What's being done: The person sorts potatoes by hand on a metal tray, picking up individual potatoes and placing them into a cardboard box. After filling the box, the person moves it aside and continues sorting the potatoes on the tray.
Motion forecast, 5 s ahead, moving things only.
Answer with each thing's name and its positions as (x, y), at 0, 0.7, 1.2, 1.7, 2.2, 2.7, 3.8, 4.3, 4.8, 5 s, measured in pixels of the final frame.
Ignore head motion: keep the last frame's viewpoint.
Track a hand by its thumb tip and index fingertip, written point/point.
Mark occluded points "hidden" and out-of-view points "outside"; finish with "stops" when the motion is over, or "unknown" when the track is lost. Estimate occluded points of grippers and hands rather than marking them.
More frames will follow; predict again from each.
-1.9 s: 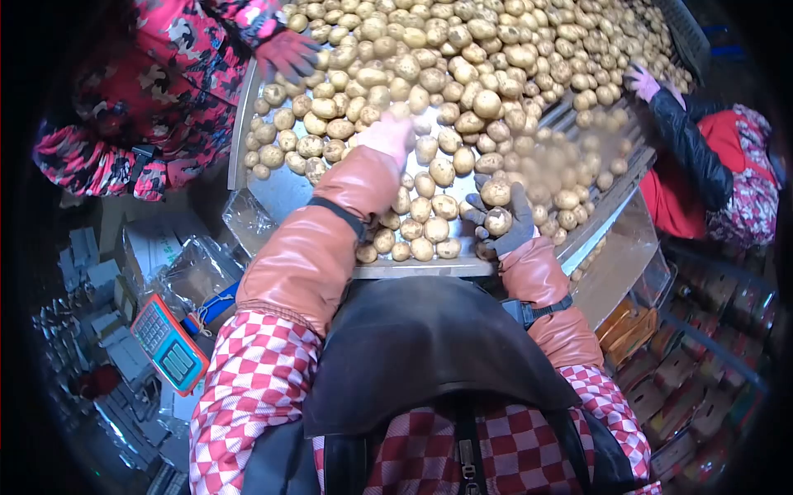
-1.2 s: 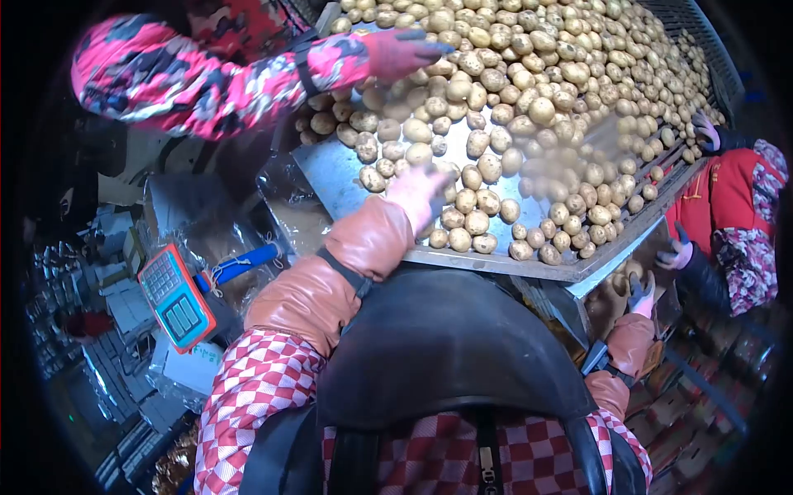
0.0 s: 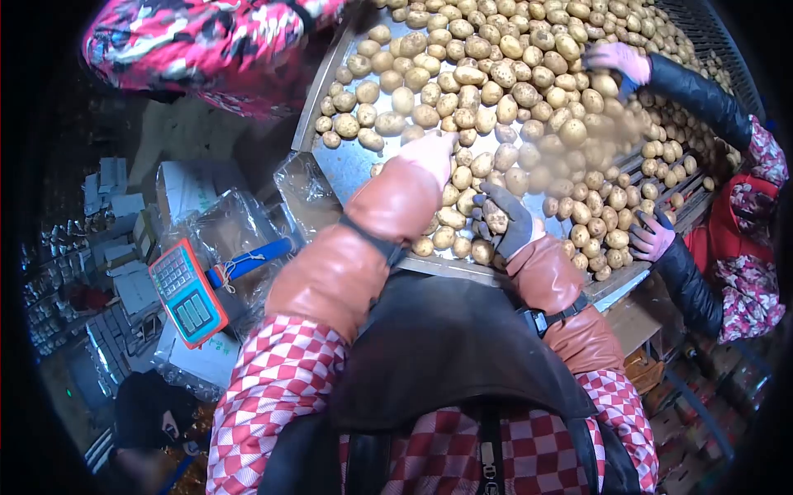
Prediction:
handful of yellow potatoes: (496, 218) (484, 216) (485, 204) (513, 229) (524, 268) (634, 323) hidden hidden hidden hidden
handful of yellow potatoes: hidden hidden hidden hidden hidden hidden hidden (506, 223) (547, 256) hidden
left hand: (450, 153)/(454, 140) (359, 128)/(359, 108) (392, 124)/(398, 110) (403, 138)/(395, 132) (504, 230)/(497, 224) (448, 196)/(452, 157) (362, 193)/(359, 178) (443, 194)/(462, 172) (401, 133)/(404, 109) (391, 133)/(387, 114)
right hand: (500, 196)/(486, 185) (494, 198)/(475, 182) (516, 174)/(473, 174) (535, 207)/(495, 206) (551, 257)/(511, 243) (643, 328)/(646, 319) (520, 182)/(536, 168) (511, 195)/(501, 211) (570, 252)/(556, 230) (655, 316)/(654, 308)

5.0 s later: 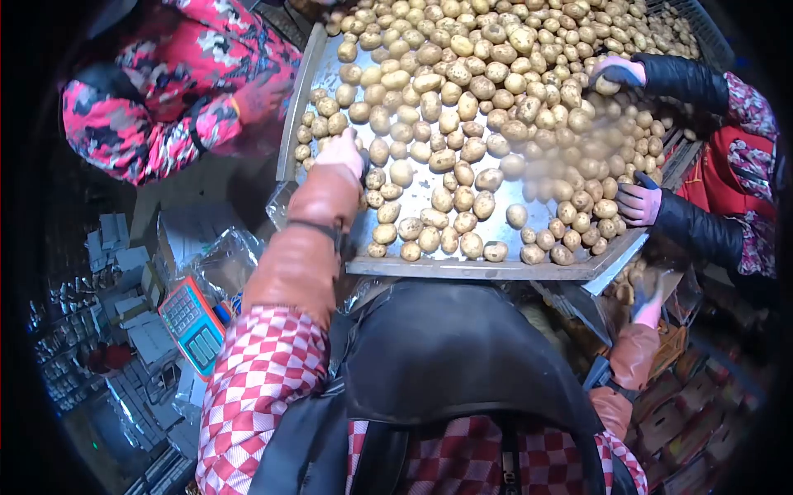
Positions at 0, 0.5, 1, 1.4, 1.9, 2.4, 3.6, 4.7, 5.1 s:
handful of yellow potatoes: hidden hidden (506, 213) (541, 215) (640, 280) hidden hidden hidden hidden
spotted yellow potato: hidden hidden hidden hidden hidden hidden hidden (478, 239) (548, 255)
left hand: (362, 150)/(356, 133) (405, 135)/(396, 120) (443, 97)/(437, 87) (521, 178)/(516, 157) (446, 201)/(448, 173) (441, 226)/(447, 198) (407, 221)/(403, 197) (397, 195)/(386, 170) (482, 212)/(489, 177)
right hand: (662, 279)/(659, 271) (508, 202)/(503, 184) (516, 202)/(500, 191) (578, 201)/(541, 186) (643, 280)/(649, 269) (529, 244)/(515, 227) (643, 296)/(625, 280) (477, 216)/(464, 214) (559, 230)/(542, 235)

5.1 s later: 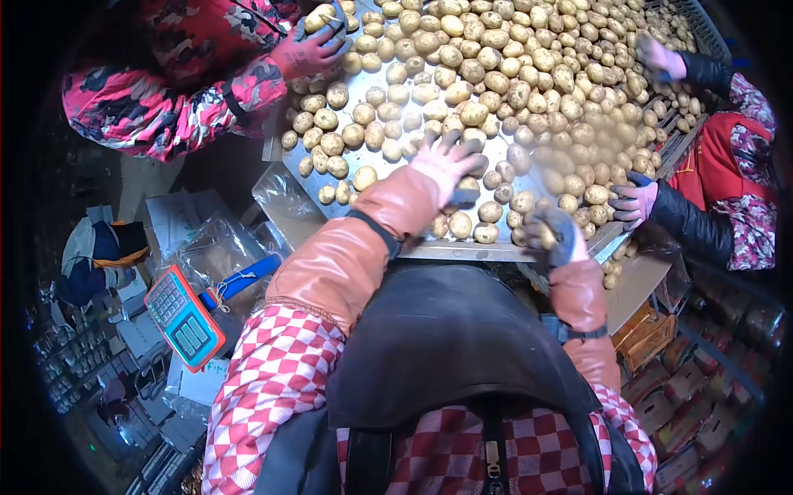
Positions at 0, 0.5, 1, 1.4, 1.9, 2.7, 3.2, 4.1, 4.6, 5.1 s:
left hand: (475, 191)/(482, 156) (414, 200)/(410, 172) (374, 121)/(342, 101) (385, 229)/(390, 201) (337, 169)/(330, 167) (439, 153)/(434, 121) (418, 200)/(416, 171) (401, 230)/(416, 209) (386, 212)/(390, 194) (407, 220)/(398, 199)
right hand: (552, 210)/(536, 215) (552, 189)/(560, 168) (439, 214)/(435, 182) (488, 156)/(485, 142) (463, 193)/(461, 180) (529, 206)/(516, 196) (581, 235)/(593, 216) (446, 183)/(437, 167) (455, 195)/(441, 199) (471, 193)/(456, 183)

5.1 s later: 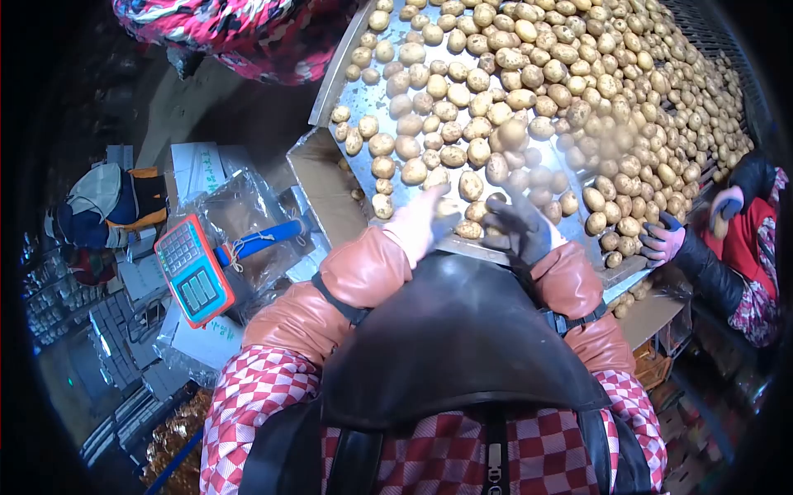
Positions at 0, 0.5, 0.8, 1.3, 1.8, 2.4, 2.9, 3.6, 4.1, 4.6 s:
round yellow potato: (513, 223) (521, 225) (535, 229) hidden hidden hidden hidden hidden hidden hidden
blemished potato: hidden hidden hidden hidden hidden (556, 190) (606, 263) (581, 390) hidden hidden
left hand: (453, 213)/(447, 189) (390, 187)/(395, 168) (443, 125)/(444, 112) (439, 139)/(434, 128) (454, 194)/(451, 174) (463, 179)/(460, 167) (591, 201)/(598, 209) (550, 208)/(546, 201) (536, 201)/(538, 194) (529, 236)/(549, 214)
right hand: (523, 200)/(506, 186) (523, 207)/(506, 202) (531, 227)/(531, 196) (571, 191)/(554, 178) (512, 179)/(513, 161) (582, 186)/(560, 166) (620, 260)/(609, 230) (588, 396)/(591, 380) (598, 384)/(599, 382) (676, 321)/(681, 304)

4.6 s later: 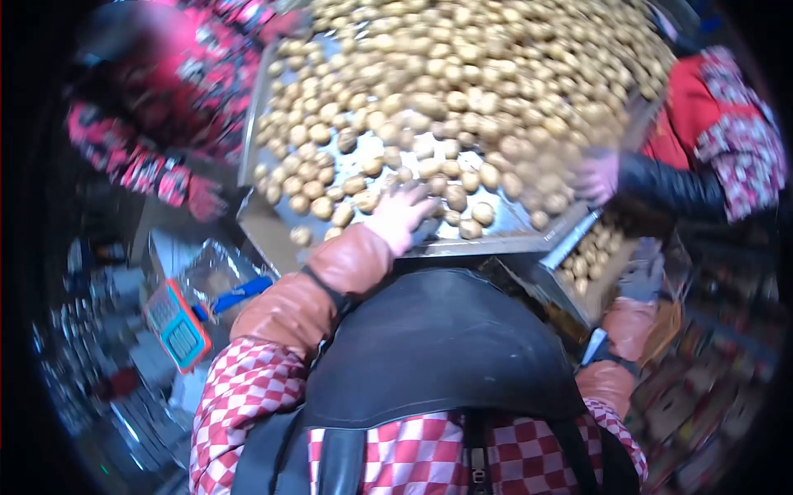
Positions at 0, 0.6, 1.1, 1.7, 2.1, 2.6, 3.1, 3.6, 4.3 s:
oval brownish potato: hidden hidden hidden hidden hidden hidden (415, 142) (484, 189) (668, 290)
left hand: (428, 224)/(440, 196) (323, 227)/(322, 209) (299, 221)/(301, 209) (325, 216)/(317, 198) (359, 170)/(357, 142) (304, 146)/(289, 134) (305, 159)/(288, 148) (358, 186)/(358, 163) (423, 199)/(410, 171)
right hand: (654, 260)/(652, 240) (393, 225)/(378, 192) (389, 131)/(391, 120) (444, 134)/(437, 148) (419, 201)/(424, 191) (398, 150)/(400, 154) (414, 149)/(412, 130) (499, 187)/(489, 173) (658, 285)/(657, 279)

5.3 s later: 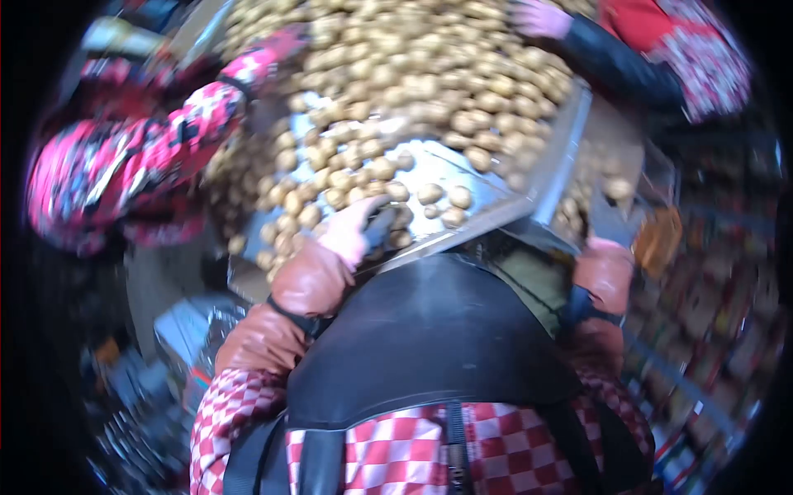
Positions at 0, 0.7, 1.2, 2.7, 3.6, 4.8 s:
large oval yellow potato: hidden hidden hidden (472, 181) (582, 205) hidden
left hand: (391, 218)/(390, 201) (326, 243)/(320, 221) (271, 178)/(261, 154) (347, 202)/(334, 173) (345, 203)/(333, 174) (343, 204)/(329, 176)
right hand: (610, 187)/(607, 182) (378, 157)/(374, 151) (357, 221)/(346, 211) (482, 166)/(465, 147) (577, 205)/(589, 186) (521, 174)/(520, 160)

